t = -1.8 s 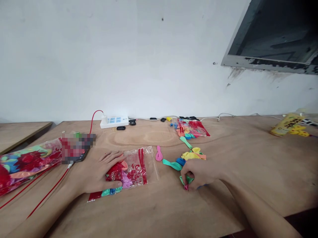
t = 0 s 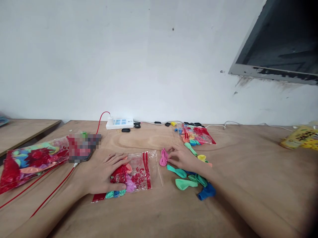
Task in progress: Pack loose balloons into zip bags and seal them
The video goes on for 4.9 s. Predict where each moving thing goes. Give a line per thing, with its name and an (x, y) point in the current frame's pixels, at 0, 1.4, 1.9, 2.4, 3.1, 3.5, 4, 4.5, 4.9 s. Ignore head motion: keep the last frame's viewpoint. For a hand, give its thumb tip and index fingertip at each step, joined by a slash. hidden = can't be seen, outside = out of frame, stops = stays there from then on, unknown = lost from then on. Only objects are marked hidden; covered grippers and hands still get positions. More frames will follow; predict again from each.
pink balloon: (162, 159) (152, 168) hidden hidden hidden hidden hidden hidden hidden
pink balloon: (164, 156) (152, 167) hidden hidden hidden hidden hidden hidden hidden
yellow balloon: (195, 164) (195, 164) (195, 164) (195, 164) (190, 156) (181, 156) (177, 154) stops
yellow balloon: hidden hidden hidden hidden hidden (193, 166) (188, 158) (184, 155) (181, 151)
right hand: (168, 161)/(168, 161) (154, 168)/(150, 169) (132, 181)/(121, 177) unknown

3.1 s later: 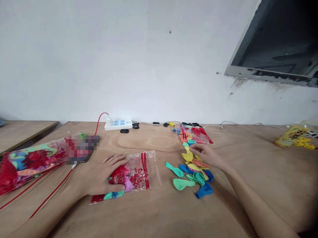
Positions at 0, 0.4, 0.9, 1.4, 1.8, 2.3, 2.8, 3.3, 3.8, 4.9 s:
yellow balloon: (188, 155) (178, 155) (175, 153) (175, 153) (175, 153) (174, 159) (174, 159) (174, 157) (147, 168) hidden
yellow balloon: hidden (191, 165) (186, 157) (181, 154) (179, 150) (174, 155) (173, 154) (175, 155) (147, 166) hidden
right hand: (188, 149)/(189, 152) (181, 147)/(181, 153) (185, 153)/(186, 154) (185, 147)/(186, 150) (184, 141)/(185, 144) (180, 148)/(176, 148) (178, 159)/(173, 159) (175, 148)/(172, 152) (150, 171)/(148, 174) (127, 180)/(118, 174)

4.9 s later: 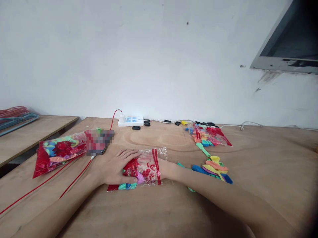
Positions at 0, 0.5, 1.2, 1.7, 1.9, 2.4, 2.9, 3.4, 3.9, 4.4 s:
light green balloon: (191, 190) (191, 190) (192, 182) (188, 155) stops
light green balloon: (202, 149) (202, 149) (202, 149) (201, 147) (200, 146) (198, 146) (187, 153) (188, 153) (186, 151) (186, 153)
right hand: (139, 175)/(130, 169) (174, 164)/(166, 160) (188, 177)/(187, 178) (192, 147)/(191, 142) (201, 148)/(203, 148) (198, 147)/(199, 149) (187, 155)/(185, 155) (186, 155)/(183, 153) (189, 150)/(188, 152) (185, 152)/(182, 151)

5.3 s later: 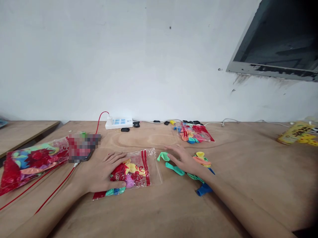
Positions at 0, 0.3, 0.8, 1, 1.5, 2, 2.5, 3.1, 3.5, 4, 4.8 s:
light green balloon: (163, 157) (162, 156) (165, 157) (152, 168) (137, 171) hidden hidden hidden hidden hidden hidden
light green balloon: (165, 156) (165, 156) (168, 152) (157, 160) (141, 164) hidden hidden hidden hidden hidden hidden
blue balloon: (186, 167) (186, 167) (186, 167) (186, 167) (186, 167) (186, 167) (185, 166) (184, 165) (179, 160) (175, 158) (175, 158)
blue balloon: (203, 190) (203, 190) (203, 190) (203, 190) (203, 190) (203, 190) (203, 190) (203, 190) (203, 190) (203, 190) (183, 176)
right hand: (169, 155)/(165, 148) (167, 156)/(166, 152) (172, 151)/(167, 149) (161, 160)/(155, 159) (156, 165)/(149, 164) (135, 177)/(125, 170) (141, 175)/(131, 171) (188, 170)/(186, 167) (179, 158)/(179, 161) (179, 152)/(179, 155) (188, 170)/(187, 169)

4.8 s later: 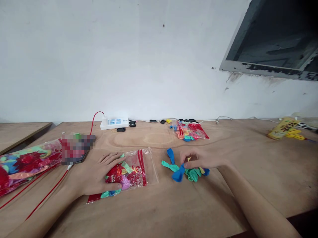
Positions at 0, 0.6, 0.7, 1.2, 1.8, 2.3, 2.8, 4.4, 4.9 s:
blue balloon: (171, 155) (171, 155) (171, 155) (171, 155) (171, 155) (171, 155) (171, 157) (146, 168) hidden
blue balloon: (178, 174) (172, 151) (171, 151) (172, 152) (171, 150) (174, 154) (172, 154) (149, 165) hidden
right hand: (184, 168)/(183, 167) (178, 145)/(180, 148) (178, 146)/(179, 148) (176, 150)/(178, 151) (174, 144)/(174, 144) (176, 149)/(172, 143) (174, 153)/(174, 154) (150, 165)/(147, 165) (130, 182)/(119, 177)

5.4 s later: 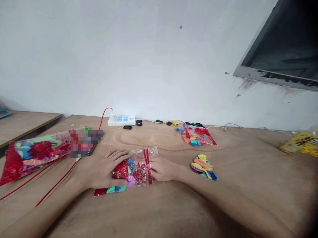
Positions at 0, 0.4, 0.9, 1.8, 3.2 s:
teal balloon: (198, 181) (198, 181) (197, 180) (186, 170) hidden
right hand: (145, 172)/(133, 168) (173, 159)/(168, 158) (201, 180)/(196, 176) (182, 171)/(180, 167) (134, 180)/(124, 175)

